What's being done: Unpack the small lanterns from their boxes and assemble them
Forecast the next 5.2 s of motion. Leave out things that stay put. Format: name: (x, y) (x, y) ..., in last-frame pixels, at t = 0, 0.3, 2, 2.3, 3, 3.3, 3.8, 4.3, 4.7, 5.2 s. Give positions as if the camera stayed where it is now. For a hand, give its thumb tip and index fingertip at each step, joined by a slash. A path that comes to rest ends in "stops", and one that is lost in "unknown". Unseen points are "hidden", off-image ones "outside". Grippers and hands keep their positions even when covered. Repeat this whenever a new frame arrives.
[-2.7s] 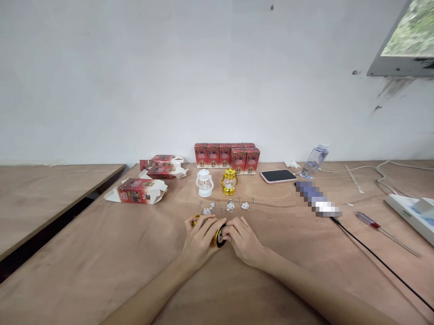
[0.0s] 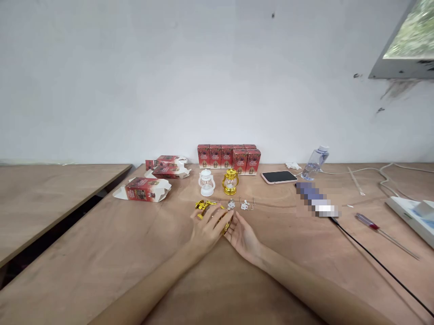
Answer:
gold mini lantern: (212, 215) (231, 194) (241, 181) stops
red lantern box: (239, 161) (239, 161) (239, 161) (239, 161) (239, 161) (239, 161) (239, 161) (239, 160) (241, 160) (247, 151)
left hand: (222, 220)/(233, 214) (242, 213)/(250, 213) (253, 208)/(253, 202) (251, 240)/(250, 235) (249, 238)/(251, 236) (249, 239)/(252, 236) (249, 239)/(251, 237) (249, 240)/(254, 235) stops
right hand: (234, 212)/(226, 215) (243, 206)/(242, 207) (238, 189)/(239, 188) (238, 194)/(239, 194) (246, 200)/(247, 201) (245, 209)/(246, 209) (249, 191)/(248, 195) (246, 160)/(240, 150) (245, 164)/(244, 156) (251, 156)/(254, 145)

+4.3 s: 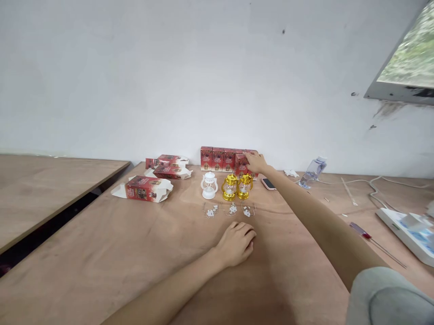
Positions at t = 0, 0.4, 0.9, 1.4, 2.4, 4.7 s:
red lantern box: (241, 164) (244, 165) (252, 156) (241, 212) (219, 203) (227, 211)
left hand: (252, 244)/(256, 240) (252, 245)/(256, 239) (252, 243)/(259, 237) (230, 225)/(219, 206) (203, 204)/(203, 203) (209, 214)/(204, 204)
right hand: (249, 165)/(244, 154) (248, 169)/(247, 160) (255, 161)/(258, 150) (262, 212)/(260, 203) (261, 212)/(257, 202) (256, 210)/(253, 212)

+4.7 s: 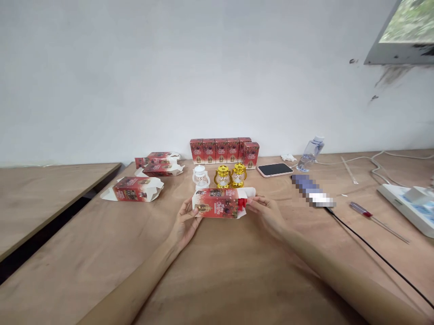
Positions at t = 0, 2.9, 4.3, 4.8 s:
red lantern box: (219, 204) (215, 220) (201, 207) (203, 206)
red mini lantern: (242, 203) (260, 176) stops
left hand: (199, 209)/(194, 200) (200, 210)/(211, 214) (196, 205)/(205, 205) (199, 208)/(203, 205)
right hand: (248, 200)/(247, 203) (244, 216)/(240, 206) (223, 227)/(223, 219) (220, 230)/(223, 218)

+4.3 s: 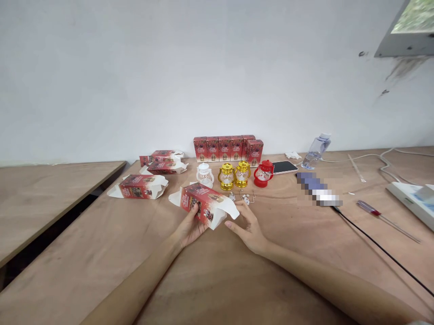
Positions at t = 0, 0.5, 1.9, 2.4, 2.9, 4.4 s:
red lantern box: (205, 204) (207, 203) (142, 167) stops
red mini lantern: (264, 173) (264, 173) (264, 173) (262, 173) (262, 175) (225, 208)
left hand: (200, 202)/(209, 202) (204, 205)/(207, 202) (155, 160)/(155, 163) unknown
right hand: (228, 224)/(227, 216) (224, 226)/(227, 215) (238, 213)/(236, 218) (272, 167)/(272, 161) (263, 179)/(261, 165) (252, 216)/(248, 219)

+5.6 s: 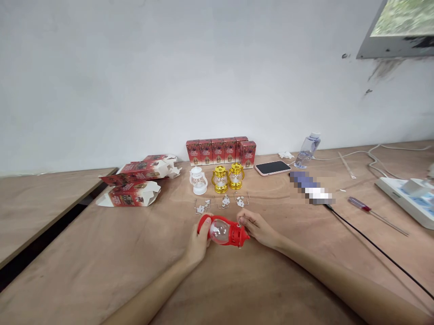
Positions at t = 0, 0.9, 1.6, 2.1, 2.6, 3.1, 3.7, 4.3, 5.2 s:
red mini lantern: (222, 231) hidden (214, 227) (215, 234) (218, 234) (216, 230) (216, 231) (215, 229) (212, 227)
wire lantern handle: (240, 227) (246, 234) (257, 196) stops
white battery cover: hidden hidden (208, 227) (218, 236) (229, 240) (225, 235) (225, 234) (224, 232) (223, 230)
right hand: (240, 218)/(241, 227) (247, 216)/(247, 225) (261, 196)/(261, 199) (253, 211)/(252, 212) (236, 239)/(233, 243) (261, 190)/(261, 191) (250, 194)/(249, 190) (243, 198)/(247, 191) (228, 228)/(226, 229)

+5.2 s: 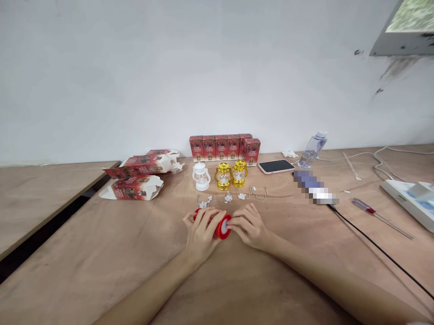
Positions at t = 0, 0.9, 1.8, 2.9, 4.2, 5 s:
left hand: (226, 225)/(225, 214) (226, 226)/(227, 213) (226, 227)/(227, 214) (227, 229)/(228, 211) (221, 224)/(226, 223) (221, 224)/(222, 220)

